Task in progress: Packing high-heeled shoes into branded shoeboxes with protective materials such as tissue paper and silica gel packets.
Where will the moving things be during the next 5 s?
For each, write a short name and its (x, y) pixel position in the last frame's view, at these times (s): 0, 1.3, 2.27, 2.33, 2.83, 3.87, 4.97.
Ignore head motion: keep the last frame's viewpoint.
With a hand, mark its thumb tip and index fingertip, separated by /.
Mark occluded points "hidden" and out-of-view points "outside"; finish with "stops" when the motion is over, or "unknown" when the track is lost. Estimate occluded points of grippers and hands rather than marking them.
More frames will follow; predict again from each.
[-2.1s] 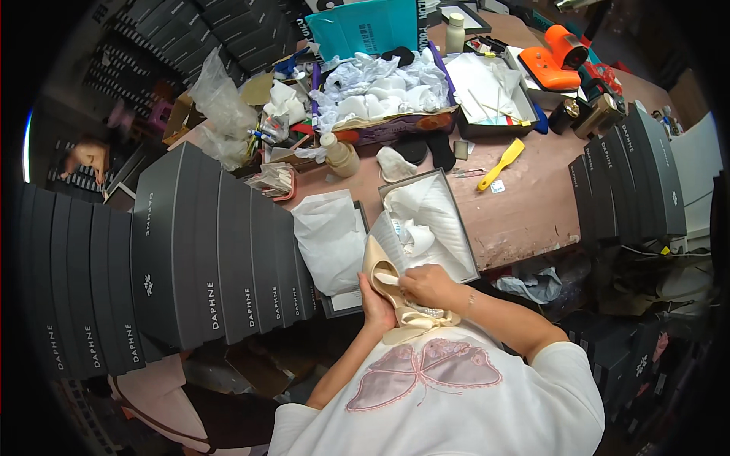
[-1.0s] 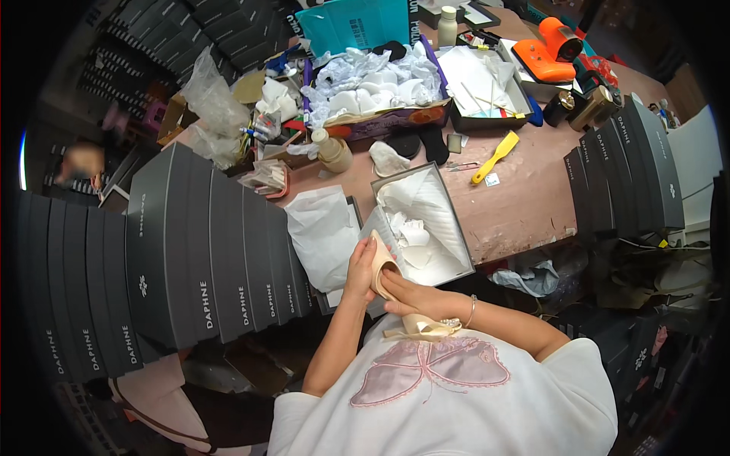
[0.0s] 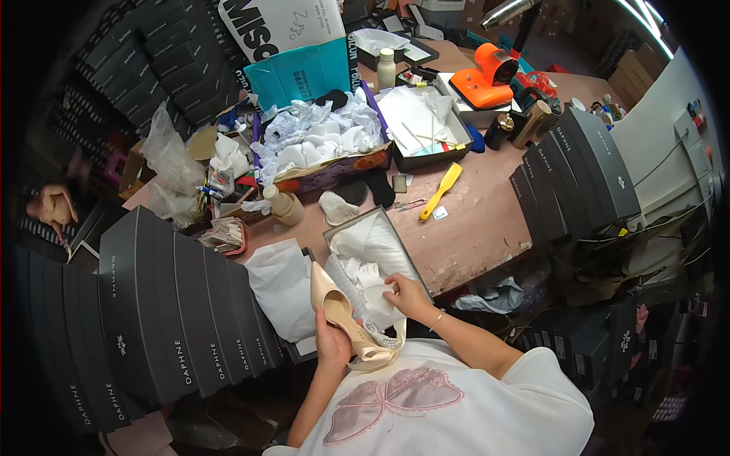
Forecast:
cream high-heeled shoe with bow: (346, 321) (353, 323) (353, 321) (350, 322) (360, 317) (312, 329) (329, 325)
white foam toe insert: (376, 296) (351, 305) (343, 303) (339, 305) (347, 292) hidden hidden
crumpled white tissue wad: (367, 275) (367, 275) (363, 267) (358, 270) (349, 305) (306, 290) (324, 291)
left hand: (317, 306)/(340, 298) (323, 306)/(344, 298) (330, 306)/(358, 307) (326, 309)/(352, 308) (341, 300)/(352, 292) (318, 293)/(340, 277) (336, 295)/(356, 295)
right hand: (383, 293)/(387, 287) (360, 300)/(350, 291) (370, 276)/(363, 264) (367, 281)/(363, 267) (357, 314)/(356, 302) (366, 341)/(357, 322) (360, 350)/(356, 350)

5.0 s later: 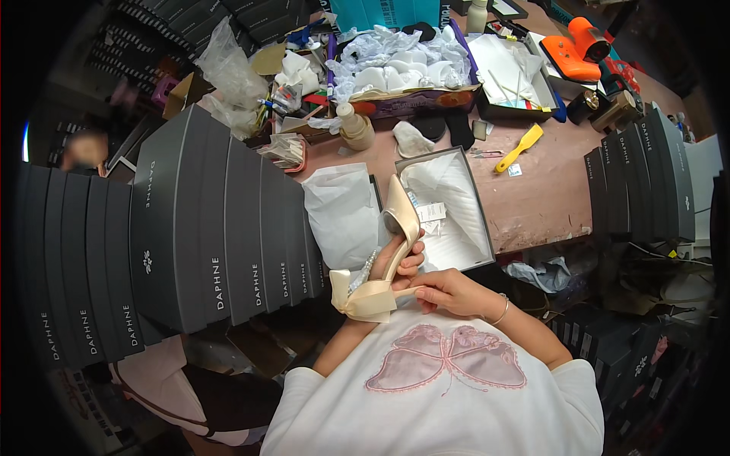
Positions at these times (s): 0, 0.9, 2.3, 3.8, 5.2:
cream high-heeled shoe with bow: (389, 262) (395, 264) (394, 262) (382, 259) (395, 231)
left hand: (402, 231)/(423, 234) (409, 230)/(428, 236) (408, 228)/(428, 233) (400, 240)/(414, 230) (352, 225)/(395, 216)
right hand: (417, 295)/(411, 295) (428, 288)/(421, 282) (428, 286)/(421, 285) (425, 280)/(414, 269) (420, 153)/(418, 150)

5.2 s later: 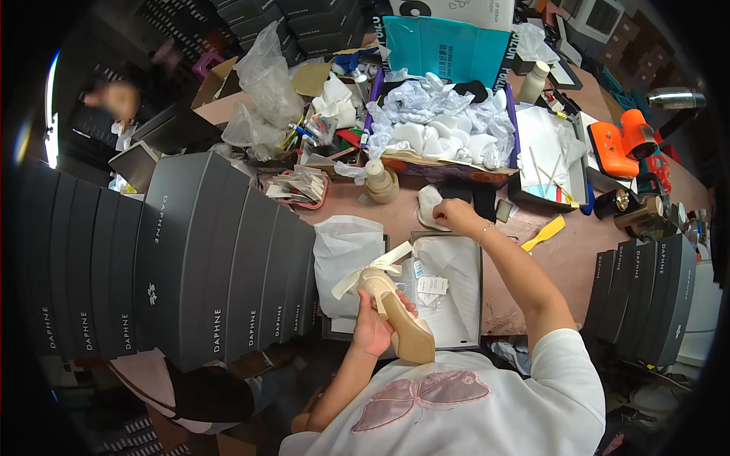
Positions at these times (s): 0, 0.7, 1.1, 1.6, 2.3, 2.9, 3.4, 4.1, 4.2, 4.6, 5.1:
cream high-heeled shoe with bow: (394, 306) (397, 311) (399, 323) (399, 325) (387, 321) (361, 288) (360, 293) (355, 295) (352, 299) (353, 317) (413, 292)
small white wiping cloth: (430, 206) (430, 202) (422, 213) (457, 302) (405, 332) (395, 189) (377, 178) (400, 170) (386, 181) (390, 208) (463, 315)
left hand: (354, 290)/(398, 291) (358, 294)/(405, 295) (356, 316)/(411, 314) (350, 328)/(415, 322) (338, 316)/(397, 302) (321, 282)/(371, 275) (327, 286)/(372, 280) (315, 294)/(370, 290) (312, 296)/(370, 299) (311, 302)/(368, 331) (391, 283)/(429, 285)
right hand: (439, 222)/(439, 218) (430, 227)/(432, 221) (432, 212)/(436, 210) (468, 274)/(470, 273) (414, 328)/(407, 319) (392, 170)/(390, 164) (382, 182)/(382, 165) (399, 172)/(407, 157) (385, 184)/(385, 167) (407, 192)/(403, 182) (479, 295)/(476, 285)

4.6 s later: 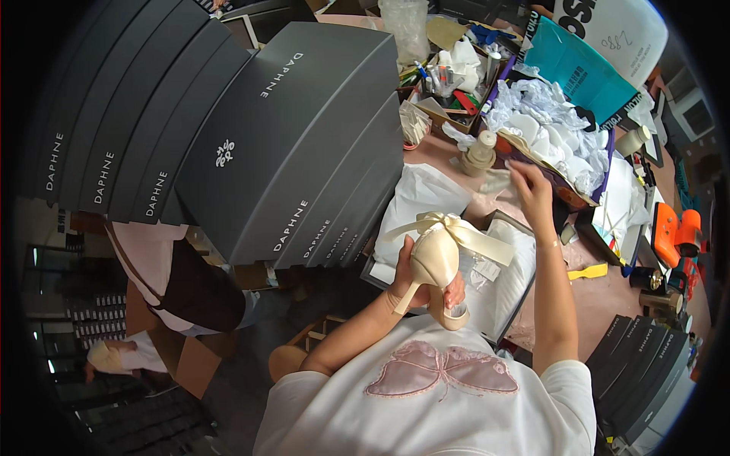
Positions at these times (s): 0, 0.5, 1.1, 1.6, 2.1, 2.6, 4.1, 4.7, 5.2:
cream high-heeled shoe with bow: (438, 266) (504, 266) (470, 301) (474, 305) (471, 299) (478, 292) (455, 293) (454, 297) (451, 299)
small white wiping cloth: (498, 180) (515, 304) (479, 337) (481, 336) (480, 333) (497, 305) (497, 333) (480, 310) (501, 313)
left hand: (398, 235)/(446, 286) (486, 247)/(509, 265) (467, 289)/(469, 302) (464, 297)/(472, 297) (468, 303)/(465, 294) (457, 271)/(482, 277) (458, 298)/(460, 285) (453, 306)/(454, 291) (451, 308)/(452, 295)
right hand: (514, 173)/(513, 163) (533, 295)/(533, 285) (483, 349)/(482, 341) (480, 355)/(480, 345) (480, 350)/(479, 341) (516, 311)/(515, 302) (515, 331)/(517, 324) (482, 317)/(491, 307) (479, 318)/(487, 311)

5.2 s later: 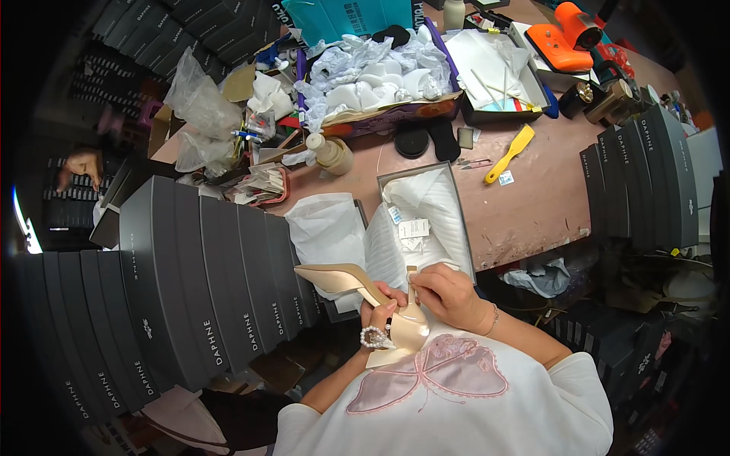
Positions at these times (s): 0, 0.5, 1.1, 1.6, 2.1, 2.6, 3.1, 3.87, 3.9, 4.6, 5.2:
cream high-heeled shoe with bow: (378, 299) (377, 300) (378, 302) (378, 304) (378, 301) (335, 255) (328, 248) (346, 246) stops
cream high-heeled shoe with bow: hidden hidden hidden hidden hidden hidden hidden hidden hidden (451, 265) (442, 283)
small white wiping cloth: (445, 267) (417, 285) (421, 291) (423, 300) (434, 284) (359, 142) (360, 155) stops
white ribbed foam sheet: (433, 215) (433, 215) (433, 215) (433, 215) (433, 215) (433, 215) (418, 226) (473, 203) stops
white fabric shoe bag: hidden hidden hidden hidden hidden hidden (408, 212) (408, 212) (408, 212) (420, 238) (436, 293)
left hand: (392, 302)/(387, 289) (391, 302)/(385, 289) (380, 293)/(382, 285) (389, 301)/(387, 291) (379, 281)/(388, 281) (352, 248)/(354, 257) (330, 243)/(320, 227) (510, 289)/(512, 277) (505, 292)/(508, 280) (400, 231)/(426, 223) (370, 271)/(388, 246)
right hand: (419, 292)/(416, 284) (418, 295)/(416, 288) (428, 293)/(424, 286) (419, 298)/(416, 290) (428, 286)/(426, 276) (364, 147)/(362, 125) (447, 212)/(445, 205) (427, 225)/(420, 195) (421, 219)/(417, 186) (434, 218)/(435, 214) (469, 338)/(467, 306)

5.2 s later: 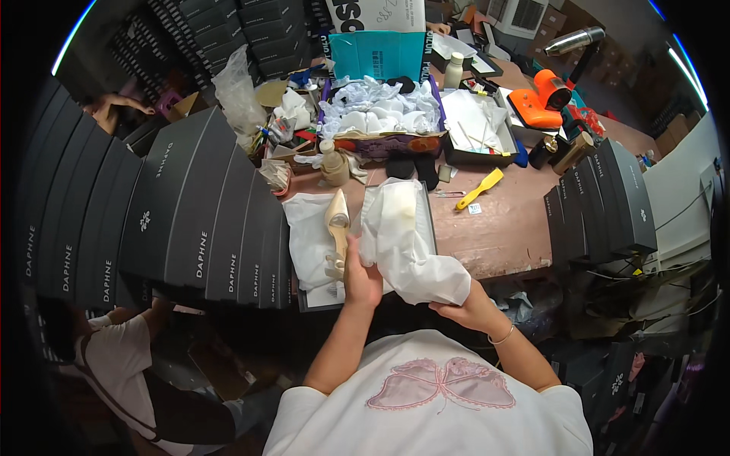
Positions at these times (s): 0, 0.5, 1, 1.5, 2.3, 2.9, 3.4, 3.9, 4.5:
cream high-heeled shoe with bow: (413, 253) (443, 287) (407, 262) (409, 267) (372, 269) (393, 273) (393, 276) (396, 269) (415, 278)
white fabric shoe bag: (408, 245) (388, 193) (410, 213) (395, 215) stops
crumpled white tissue wad: hidden (461, 290) (448, 277) (401, 249) (389, 237) hidden hidden hidden hidden
white foam toe insert: hidden hidden hidden hidden (364, 255) (382, 255) (386, 260) hidden hidden
left hand: (354, 236)/(371, 224) (325, 134)/(351, 125) (409, 227)/(423, 241) (404, 269)/(393, 245) (353, 266)/(370, 261) (368, 260)/(386, 258) (363, 267)/(385, 262) (360, 264)/(378, 256) (371, 230)/(372, 230)
right hand: (434, 308)/(434, 275) (479, 311)/(466, 291) (463, 298)/(454, 281) (405, 251)/(402, 236) (388, 250)/(391, 245) (389, 263)/(386, 256) (404, 269)/(403, 264) (367, 262)/(370, 261) (382, 271)/(375, 263)

